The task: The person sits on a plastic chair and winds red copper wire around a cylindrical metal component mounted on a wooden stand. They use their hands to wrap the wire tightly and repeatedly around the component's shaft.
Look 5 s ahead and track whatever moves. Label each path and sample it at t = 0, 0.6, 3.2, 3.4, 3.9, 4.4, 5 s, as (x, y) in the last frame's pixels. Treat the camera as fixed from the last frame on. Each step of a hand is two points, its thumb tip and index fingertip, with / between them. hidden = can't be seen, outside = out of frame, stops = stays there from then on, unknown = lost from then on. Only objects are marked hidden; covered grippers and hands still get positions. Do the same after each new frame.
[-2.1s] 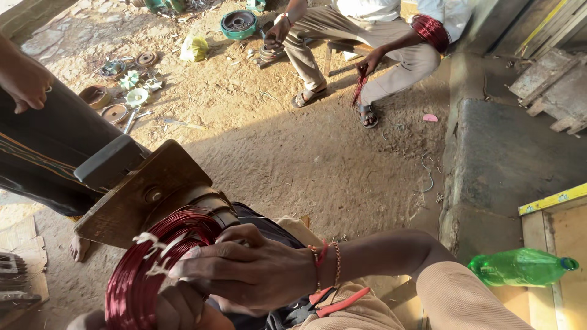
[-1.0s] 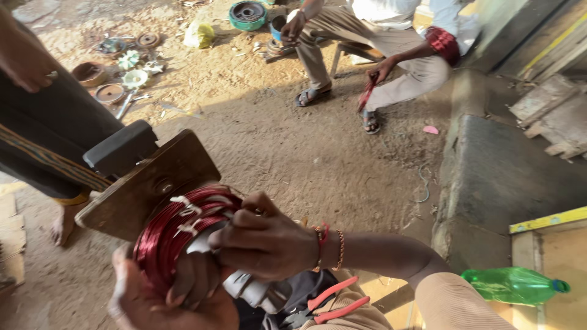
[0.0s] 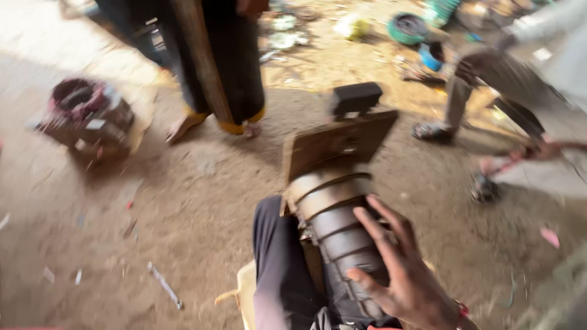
stepped metal winding cone on wooden stand: (332, 194) (300, 218) (249, 164) (258, 154) (252, 163) (270, 156) (293, 156)
small metal piece: hidden hidden (356, 229) (380, 192) (329, 192) (348, 194) (354, 191)
left hand: (295, 257)/(291, 249) (211, 321)/(175, 290) (318, 196)/(307, 148) (301, 199)/(292, 146) (287, 214)/(274, 152) (302, 211)/(289, 150) (320, 214)/(316, 159)
right hand: (348, 277)/(359, 214) (371, 276)/(353, 223) (347, 227)/(353, 214) (365, 195)/(373, 184) (325, 198)/(329, 185) (331, 199)/(334, 182) (338, 194)/(342, 175)

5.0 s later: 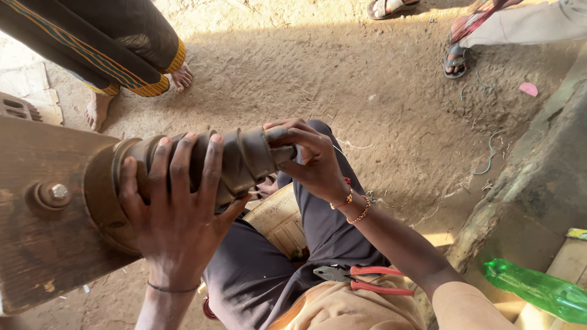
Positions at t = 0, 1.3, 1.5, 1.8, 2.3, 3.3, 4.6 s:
stepped metal winding cone on wooden stand: (138, 188) (126, 195) (125, 197) (132, 200) (144, 183) (132, 194) (126, 180)
small metal piece: (286, 152) (277, 157) (276, 156) (276, 159) (350, 150) (276, 168) hidden
left hand: (251, 198)/(215, 140) (233, 216)/(204, 155) (229, 219)/(203, 159) (234, 209)/(191, 152) (230, 205)/(191, 145) (243, 203)/(203, 144) (246, 183)/(187, 126)
right hand: (269, 161)/(265, 139) (259, 168)/(256, 149) (264, 170)/(260, 148) (292, 167)/(295, 153) (340, 155)/(342, 144) (265, 182)/(261, 161) (288, 143)/(275, 128)

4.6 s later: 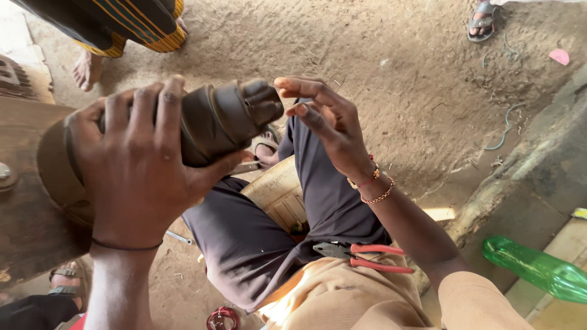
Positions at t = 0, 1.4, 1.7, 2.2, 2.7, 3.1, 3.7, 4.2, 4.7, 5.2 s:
stepped metal winding cone on wooden stand: (101, 151) (104, 189) (106, 162) (112, 191) (102, 189) (74, 204) (71, 200) stops
small green, yellow and pink cloth: hidden hidden (280, 176) (284, 149) (291, 99) (261, 107) (149, 136) (149, 153) (166, 141) (170, 145)
left hand: (241, 158)/(170, 88) (223, 162)/(179, 128) (223, 159)/(159, 107) (247, 189)/(176, 138) (234, 177)/(169, 133) (151, 151)/(144, 114) (115, 159)/(80, 143) (117, 147)/(132, 136) (148, 157)/(96, 100) (148, 164)/(121, 158)
right hand: (290, 112)/(275, 93) (301, 234)/(293, 225) (284, 174)/(282, 172) (286, 130)/(277, 120) (294, 111)/(287, 97) (263, 108)/(271, 82) (181, 97)/(193, 83) (182, 110)/(201, 68) (175, 121)/(183, 101) (184, 134)/(182, 123)

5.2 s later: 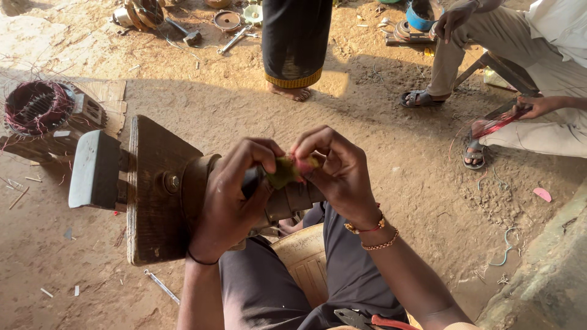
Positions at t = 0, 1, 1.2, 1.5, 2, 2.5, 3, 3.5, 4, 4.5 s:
stepped metal winding cone on wooden stand: (200, 194) (200, 194) (200, 194) (205, 193) (206, 190) (208, 189) (208, 186) (207, 197) stops
small green, yellow and pink cloth: (292, 170) (278, 169) (279, 176) (299, 179) (373, 71) (378, 43) (336, 74) (333, 89) (328, 120) (308, 152)
red copper wire strand: hidden hidden hidden hidden hidden hidden hidden (288, 137) (315, 146) (302, 152)
left hand: (273, 179)/(270, 168) (281, 177)/(274, 145) (270, 176)/(276, 167) (279, 166)/(285, 153) (299, 166)/(276, 167) (304, 160)/(280, 159) (296, 155)/(285, 134) (280, 137)/(265, 111) (294, 155)/(289, 150) (295, 158)/(289, 150)
right hand: (297, 167)/(301, 159) (291, 176)/(290, 162) (295, 180)/(294, 171) (321, 179)/(319, 168) (372, 70)/(375, 68) (376, 35)/(376, 33) (346, 63)/(337, 69) (320, 145)/(312, 142) (326, 124)/(325, 113) (319, 174)/(315, 154)

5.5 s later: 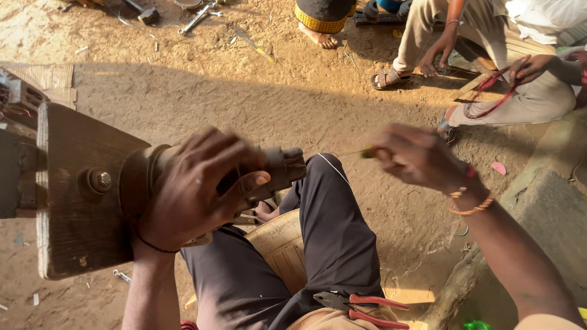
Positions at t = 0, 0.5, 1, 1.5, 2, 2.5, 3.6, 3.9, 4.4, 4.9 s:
stepped metal winding cone on wooden stand: (147, 188) (150, 188) (150, 190) (149, 193) (140, 190) (140, 195) (135, 197) (143, 199) (137, 202) (149, 196)
small green, yellow and pink cloth: (371, 152) (370, 197) (305, 179) (313, 167) (300, 253) hidden hidden hidden hidden (299, 148)
red copper wire strand: (339, 154) (316, 162) (297, 169) (297, 168) (280, 170) (284, 179) (288, 181) (292, 187) stops
left hand: (268, 182)/(254, 162) (277, 187)/(254, 137) (276, 201)/(253, 139) (264, 182)/(254, 140) (258, 184)/(245, 141) (257, 190)/(247, 148) (252, 190)/(245, 150) (256, 196)/(252, 153) (252, 201)/(250, 158) (258, 198)/(256, 157)
right hand: (370, 159)/(372, 156) (372, 188)/(370, 190) (318, 184)/(317, 174) (315, 170)/(319, 163) (303, 234)/(311, 225) (304, 216)/(313, 207) (302, 238)/(306, 228) (298, 205)/(303, 197) (308, 230)/(310, 222) (304, 173)/(307, 167)

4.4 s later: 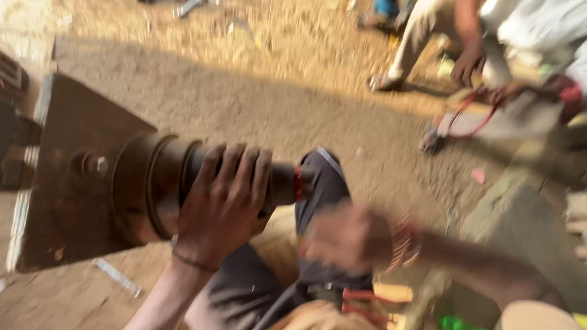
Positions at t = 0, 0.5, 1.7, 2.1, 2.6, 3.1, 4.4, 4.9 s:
stepped metal winding cone on wooden stand: (147, 185) (161, 180) (172, 181) (172, 181) (161, 183) (160, 183) (169, 185) (163, 183)
small green, yellow and pink cloth: hidden (307, 143) (304, 147) (308, 148) (308, 197) (308, 249) (315, 147) (309, 185)
left hand: (263, 192)/(265, 149) (268, 189)/(270, 148) (278, 191)/(275, 150) (278, 196)/(276, 151) (270, 192)/(270, 150) (274, 190)/(272, 152) stops
right hand: (311, 224)/(313, 216) (310, 169)/(313, 162) (312, 177)/(306, 167) (315, 177)/(312, 166) (304, 207)/(303, 198) (313, 235)/(313, 226) (313, 172)/(320, 168) (304, 219)/(313, 213)

